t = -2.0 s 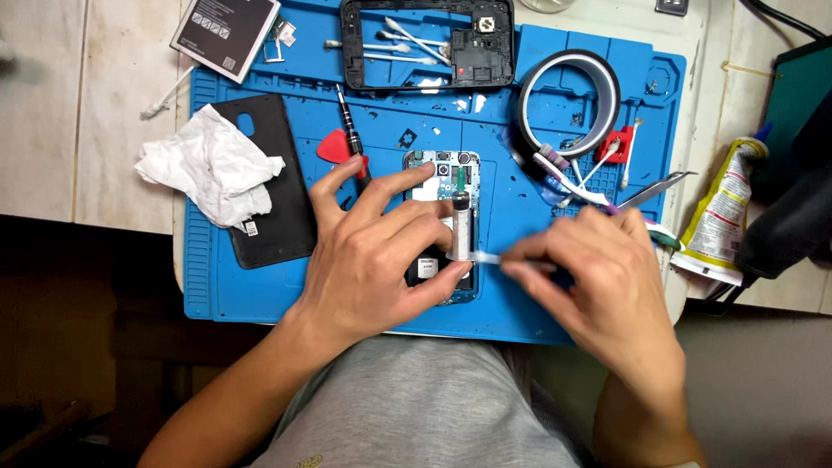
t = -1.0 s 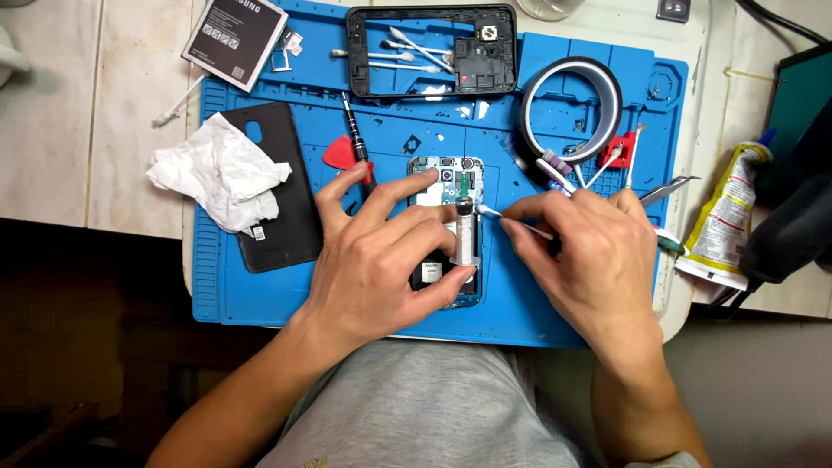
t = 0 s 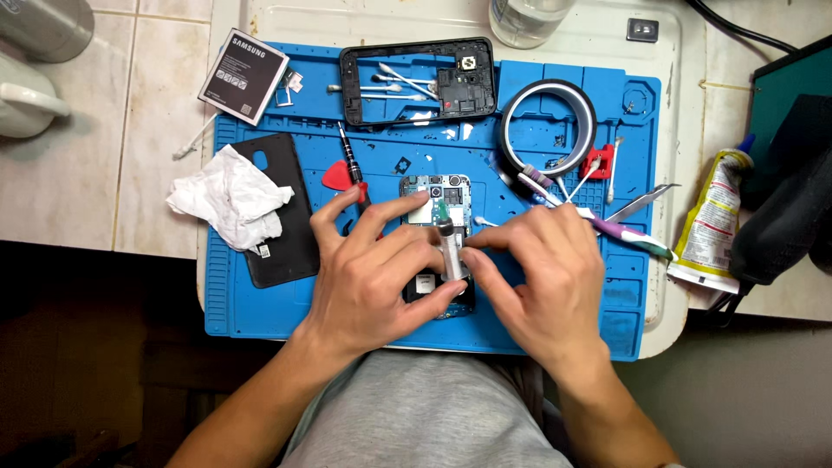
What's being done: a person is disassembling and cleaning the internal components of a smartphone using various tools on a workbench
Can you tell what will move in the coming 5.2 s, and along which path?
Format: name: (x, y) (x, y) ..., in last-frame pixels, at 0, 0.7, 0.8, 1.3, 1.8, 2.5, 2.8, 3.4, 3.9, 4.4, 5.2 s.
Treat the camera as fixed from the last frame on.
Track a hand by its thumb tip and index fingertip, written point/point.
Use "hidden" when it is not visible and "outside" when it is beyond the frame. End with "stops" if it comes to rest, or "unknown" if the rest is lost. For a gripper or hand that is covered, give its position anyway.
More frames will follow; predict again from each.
opened smartphone with blue circuit board: (437, 246) (436, 246) (435, 246) (435, 248) (435, 248) (435, 248) (433, 251) (435, 259) (438, 264) (460, 270) (484, 239)
syringe with green needle hub: (449, 244) (442, 249) (461, 248) (507, 222) (482, 229) (482, 229) (482, 229) (482, 229) (482, 229) hidden hidden
left hand: (465, 272)/(436, 271) (448, 267)/(439, 267) (459, 269)/(449, 258) (438, 263)/(428, 273) (462, 301)/(396, 182) (424, 258)/(402, 156) (438, 251)/(413, 160) (397, 188)/(400, 172) (394, 198)/(395, 186) (391, 210)/(391, 159) (422, 238)/(423, 198)
right hand: (462, 248)/(479, 242) (451, 260)/(473, 263) (460, 259)/(483, 258) (515, 230)/(531, 224) (485, 270)/(505, 254) (445, 325)/(464, 252) (445, 326)/(468, 248) (446, 323)/(458, 253) (469, 284)/(466, 273) (497, 275)/(531, 241) (544, 263)/(584, 231)

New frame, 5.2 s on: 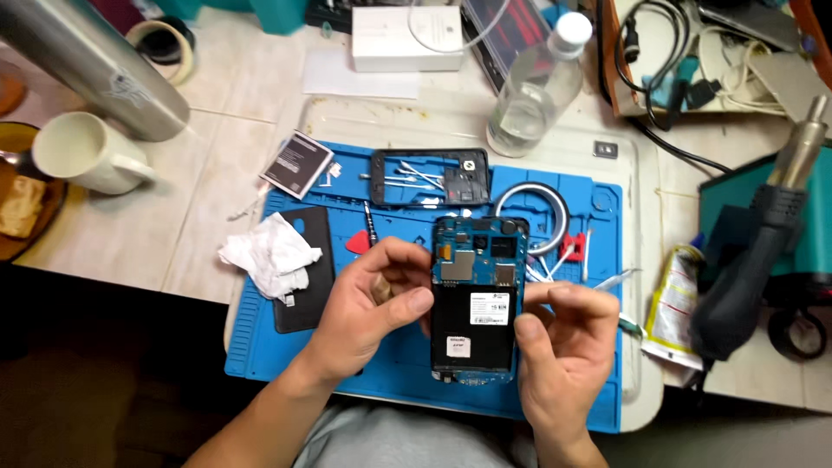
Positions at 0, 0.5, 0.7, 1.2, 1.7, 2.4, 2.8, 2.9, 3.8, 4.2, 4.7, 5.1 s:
opened smartphone with blue circuit board: (477, 299) (452, 281) (454, 289) (479, 267) (466, 268) (466, 260) (462, 263) (463, 262) (471, 270) (467, 271) (478, 274) (465, 279)
left hand: (428, 294)/(430, 263) (411, 282)/(416, 253) (418, 316)/(435, 269) (460, 367)/(420, 245) (461, 361)/(417, 244) (459, 339)/(426, 254) (457, 339)/(426, 259) (463, 342)/(426, 260) (464, 345)/(427, 285) (464, 347)/(425, 282) (453, 383)/(418, 265) (434, 311)/(413, 245)
right hand: (527, 323)/(560, 299) (461, 347)/(477, 275) (435, 359)/(464, 273) (524, 309)/(459, 259) (500, 312)/(465, 253) (461, 348)/(461, 261) (459, 341)/(462, 259) (462, 334)/(464, 257) (475, 311)/(459, 272) (490, 309)/(457, 272) (462, 337)/(470, 289) (489, 323)/(492, 283)

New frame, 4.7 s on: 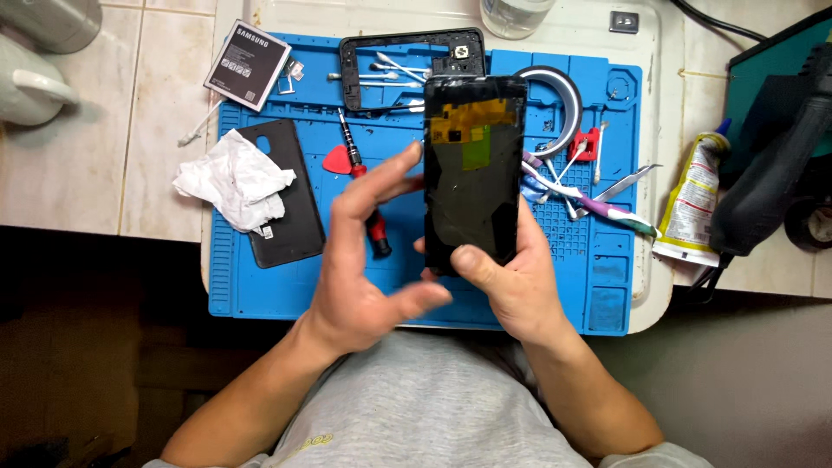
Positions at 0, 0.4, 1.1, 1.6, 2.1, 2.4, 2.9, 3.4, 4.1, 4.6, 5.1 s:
opened smartphone with blue circuit board: (473, 175) (459, 182) (458, 200) (465, 202) (460, 196) (450, 190) (462, 184) (459, 186) (453, 183) (470, 172) (473, 171)
left hand: (453, 298)/(402, 166) (425, 222)/(394, 147) (422, 227)/(391, 145) (428, 229)/(399, 149) (427, 227)/(398, 148) (412, 221)/(386, 147) (413, 219)/(406, 156) (413, 217)/(406, 162) (409, 210)/(406, 165) (408, 215)/(412, 187) (278, 252)/(280, 274)
right hand: (459, 248)/(465, 196) (489, 230)/(490, 186) (486, 238)/(490, 160) (462, 261)/(453, 205) (458, 266)/(462, 267) (496, 230)/(527, 157) (475, 219)/(460, 180) (473, 219)/(462, 185) (486, 211)/(460, 188) (493, 206)/(474, 172) (496, 209)/(479, 168)

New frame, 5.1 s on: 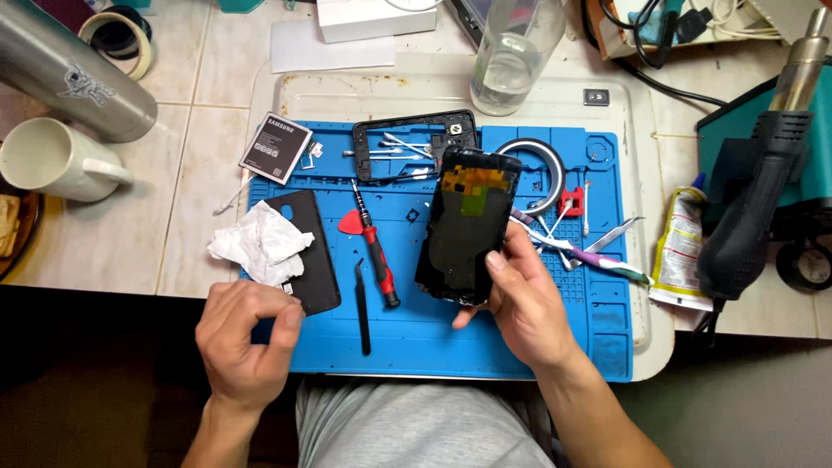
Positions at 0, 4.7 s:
opened smartphone with blue circuit board: (468, 226) (474, 251)
left hand: (294, 304)/(295, 325) (92, 313)/(133, 352)
right hand: (490, 260)/(474, 223) (496, 277)/(484, 221)

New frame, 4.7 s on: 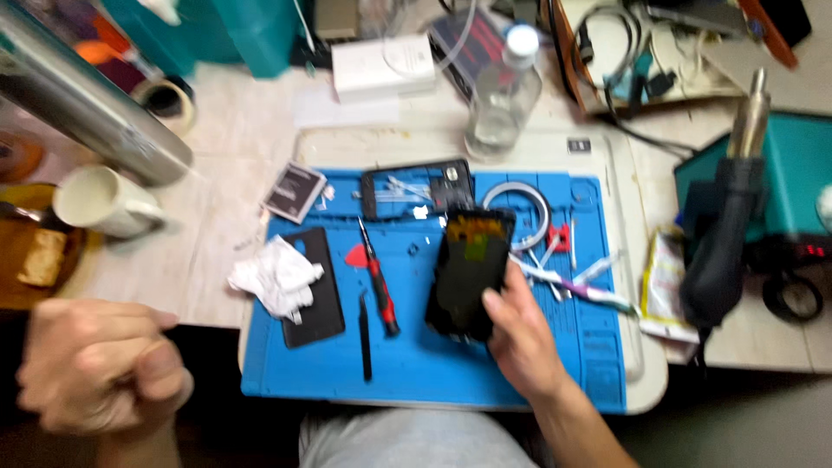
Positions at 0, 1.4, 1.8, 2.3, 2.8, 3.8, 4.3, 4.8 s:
opened smartphone with blue circuit board: (469, 273) (451, 294) (457, 276) (430, 286) (454, 297) (437, 291) (442, 290) (445, 292)
syringe with green needle hub: hidden hidden hidden (496, 284) (496, 284) (496, 284) (532, 275) (565, 281)
left hand: (139, 314)/(167, 352) (400, 268)/(383, 237) (420, 298)/(409, 264) (407, 292)/(447, 260) (388, 268)/(495, 298) (390, 267)/(473, 260) (399, 270)/(472, 262) (403, 270)/(477, 277)
right hand: (488, 295)/(478, 247) (466, 316)/(458, 283) (505, 285)/(462, 267) (473, 324)/(464, 303) (537, 316)/(525, 337) (504, 313)/(527, 299) (553, 290)/(574, 288) (607, 295)/(631, 295)

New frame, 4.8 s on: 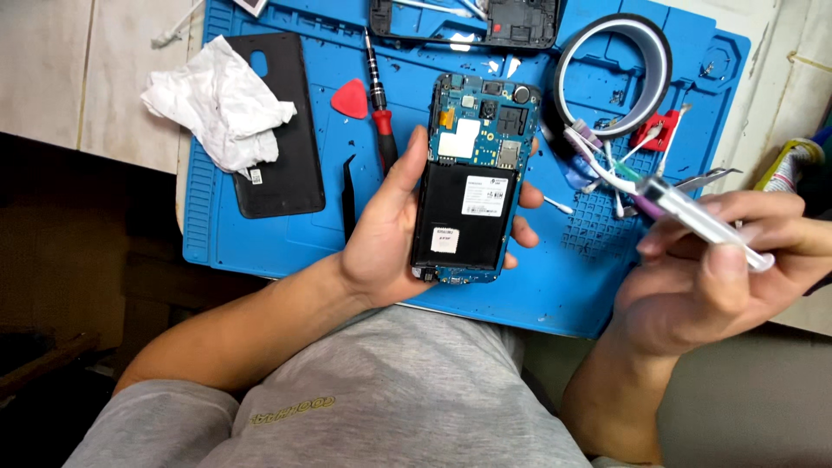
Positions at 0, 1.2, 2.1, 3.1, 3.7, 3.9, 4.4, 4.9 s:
opened smartphone with blue circuit board: (474, 179) (488, 210) (486, 204) (476, 190) (485, 204) (475, 205) (433, 220) (397, 188)
syringe with green needle hub: (679, 211) (654, 171) (579, 180) (544, 175) (503, 144) stops
left hand: (417, 133)/(527, 167) (442, 148)/(547, 205) (440, 144)/(544, 216) (421, 134)/(547, 209) (435, 167)/(536, 149) (429, 165)/(545, 162) (389, 171)/(503, 230) (335, 129)/(467, 160)
right hand: (728, 242)/(752, 244) (657, 219)/(699, 243) (555, 218)/(601, 242) (523, 210)/(570, 229) (527, 220)/(560, 231) (521, 213)/(554, 223) (530, 162)/(551, 158) (500, 66)/(511, 30)

